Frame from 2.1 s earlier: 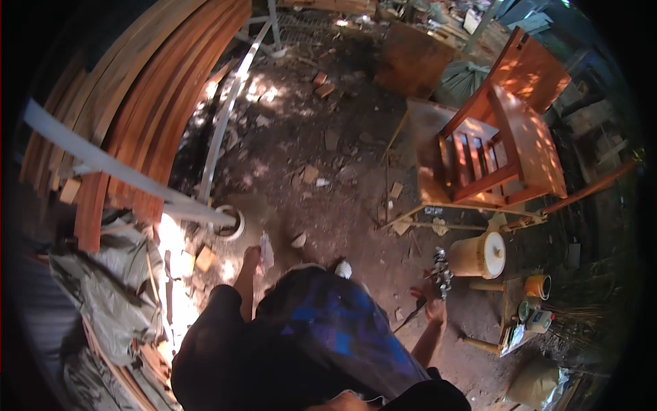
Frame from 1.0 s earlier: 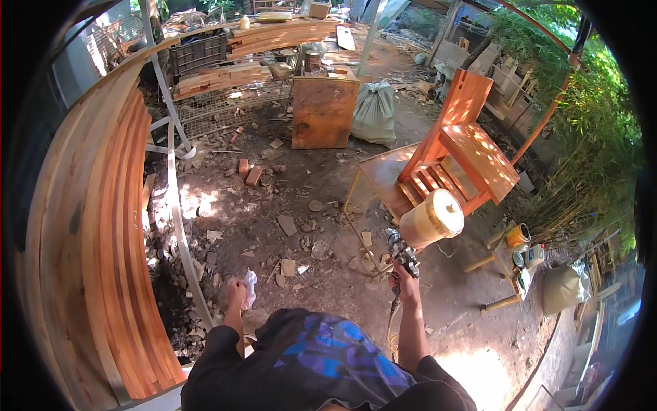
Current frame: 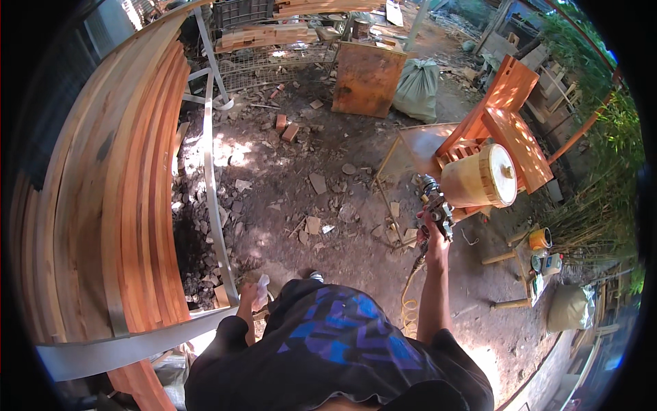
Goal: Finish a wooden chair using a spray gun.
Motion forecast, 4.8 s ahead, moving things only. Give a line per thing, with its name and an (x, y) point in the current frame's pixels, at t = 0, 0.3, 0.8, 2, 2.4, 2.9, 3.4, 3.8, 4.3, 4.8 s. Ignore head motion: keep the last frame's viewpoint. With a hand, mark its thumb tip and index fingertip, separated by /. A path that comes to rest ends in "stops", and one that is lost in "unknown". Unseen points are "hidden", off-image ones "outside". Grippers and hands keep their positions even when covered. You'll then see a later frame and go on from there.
spray gun with cream paint cup: (462, 187) (462, 195) (466, 206) (464, 234) (464, 235) (466, 240) (464, 257) (436, 245) (434, 235) (428, 224)
white rag: (261, 291) (261, 294) (262, 291) (266, 266) (268, 264) (269, 265) (373, 214) (394, 221) (405, 223) (400, 216)
left hand: (257, 284)/(256, 286) (257, 287)/(256, 290) (257, 285)/(256, 287) (262, 256)/(262, 259) (265, 254)/(268, 259) (264, 254)/(265, 257) (362, 203)/(372, 201) (397, 212)/(402, 213) (400, 215)/(400, 221) (395, 208)/(391, 212)
right hand: (429, 214)/(426, 208) (424, 224)/(423, 218) (426, 239)/(427, 227) (424, 262)/(426, 254) (424, 263)/(426, 249) (425, 266)/(428, 252) (421, 275)/(422, 260) (408, 273)/(410, 265) (408, 269)/(406, 253) (403, 263)/(401, 252)

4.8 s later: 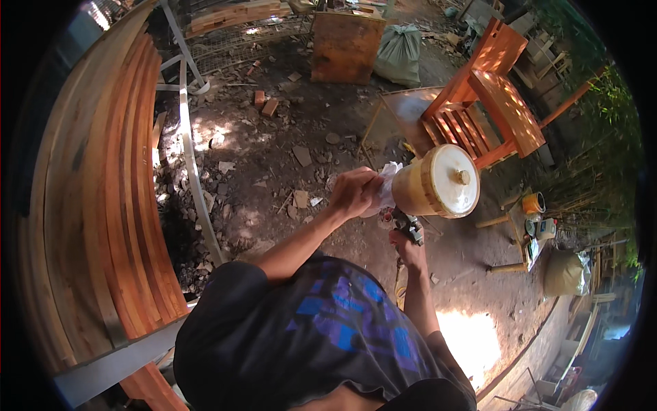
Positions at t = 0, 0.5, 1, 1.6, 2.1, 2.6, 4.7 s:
spray gun with cream paint cup: (417, 191) (419, 182) (441, 177) (461, 184) (440, 194) (458, 222) (510, 182)
white rag: (386, 185) (384, 186) (301, 204) (260, 248) (259, 236) (277, 216) (284, 259)
left hand: (380, 177)/(376, 181) (375, 178)/(373, 182) (291, 194)/(291, 197) (253, 239)/(252, 245) (252, 225)/(251, 231) (275, 202)/(270, 208) (278, 250)/(273, 254)
right hand: (394, 234)/(391, 222) (394, 232)/(389, 214) (414, 212)/(411, 206) (428, 211)/(426, 210) (409, 225)/(407, 218) (431, 248)/(430, 241) (474, 205)/(472, 206)

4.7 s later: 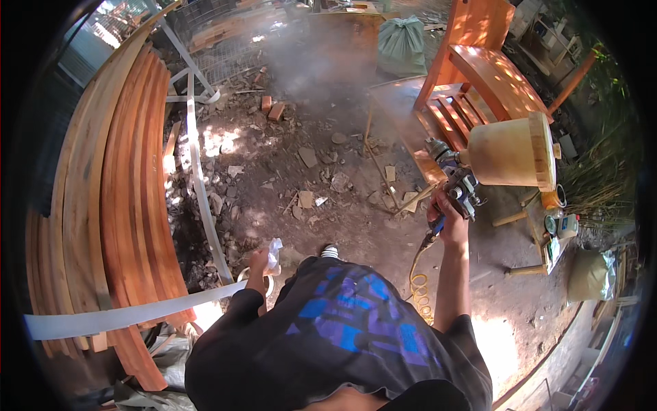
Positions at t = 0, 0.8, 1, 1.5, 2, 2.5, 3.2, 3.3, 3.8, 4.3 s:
spray gun with cream paint cup: (487, 161) (497, 178) (496, 176) (505, 216) (506, 216) (465, 186) (466, 187) (466, 188) (468, 193) (470, 200)
white rag: (273, 257) (278, 258) (278, 257) (281, 253) (292, 238) (417, 237) (419, 234) (420, 235) (421, 245) (423, 251)
left hand: (266, 247)/(264, 251) (272, 249)/(270, 252) (271, 248)/(270, 251) (275, 243)/(274, 248) (287, 230)/(286, 233) (435, 216)/(424, 209) (432, 223)/(428, 210) (432, 224)/(430, 211) (433, 226)/(430, 217) (438, 228)/(429, 222)
right hand: (438, 193)/(438, 195) (448, 205)/(449, 190) (447, 210)/(447, 188) (452, 240)/(452, 221) (450, 237)/(453, 220) (421, 215)/(427, 201) (428, 221)/(430, 204) (428, 221)/(431, 204) (429, 224)/(431, 209) (434, 223)/(432, 213)

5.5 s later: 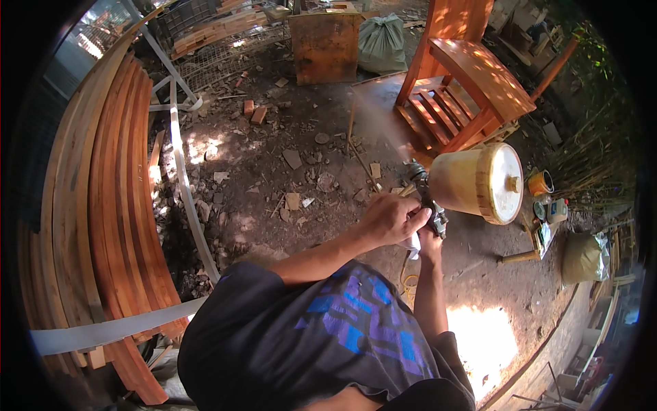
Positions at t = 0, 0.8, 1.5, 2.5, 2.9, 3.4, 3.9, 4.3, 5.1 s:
spray gun with cream paint cup: (456, 185) (451, 183) (454, 184) (467, 240) (465, 276) (482, 264) (499, 238) (516, 233) (503, 203)
white rag: (412, 242) (414, 243) (414, 244) (314, 213) (331, 219) (444, 273) hidden hidden (500, 210)
left hand: (428, 214)/(411, 218) (426, 215)/(413, 214) (426, 216)/(414, 216) (308, 203)/(318, 208) (331, 210)/(337, 220) (461, 250)/(459, 248) (502, 231)/(500, 231) (519, 215)/(518, 222) (504, 201)/(505, 210)
right hand: (413, 215)/(415, 202) (413, 215)/(415, 199) (413, 217)/(418, 202) (432, 269)/(435, 254) (439, 304)/(448, 288) (460, 298)/(473, 286) (498, 268)/(507, 259) (512, 256)/(519, 248) (513, 242)/(516, 229)

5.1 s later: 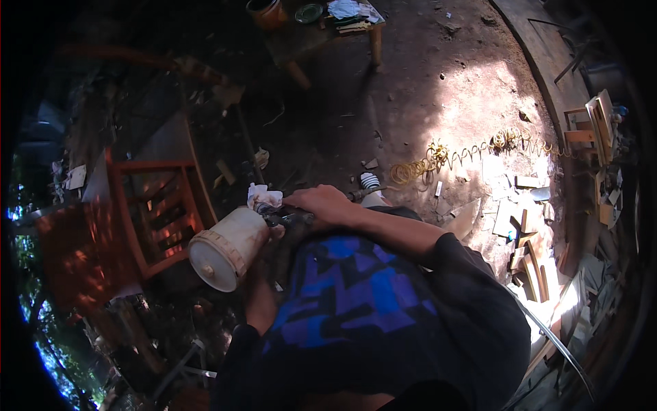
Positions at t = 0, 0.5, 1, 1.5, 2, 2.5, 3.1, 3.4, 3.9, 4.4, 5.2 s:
spray gun with cream paint cup: (242, 238) (260, 207) (278, 193) (285, 181) (287, 184) (286, 191) (288, 191) (303, 181) (297, 184) stops
white rag: (263, 197) (275, 173) (294, 160) (292, 159) (291, 158) (290, 158) hidden hidden hidden hidden hidden
left hand: (249, 189)/(264, 183) (254, 179)/(262, 176) (274, 156)/(286, 155) (264, 161)/(277, 159) (264, 166)/(276, 163) (291, 172)/(287, 168) (291, 184)/(284, 178) (295, 196)/(286, 189) (296, 199)/(287, 191) (292, 200)/(282, 194) (288, 197)/(281, 193)
right hand: (303, 225)/(285, 204) (321, 211)/(298, 181) (331, 200)/(317, 173) (330, 198)/(319, 179) (335, 200)/(323, 182) (334, 208)/(321, 183) (336, 210)/(322, 185) (338, 201)/(324, 181) (327, 199)/(316, 187) (321, 201)/(312, 192) (323, 201)/(309, 190)

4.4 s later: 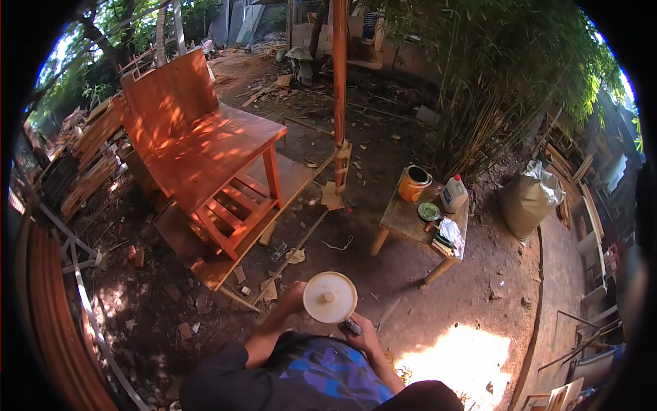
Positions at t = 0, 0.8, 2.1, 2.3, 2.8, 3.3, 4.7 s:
spray gun with cream paint cup: (332, 301) (331, 301) (320, 305) (321, 305) (321, 308) stops

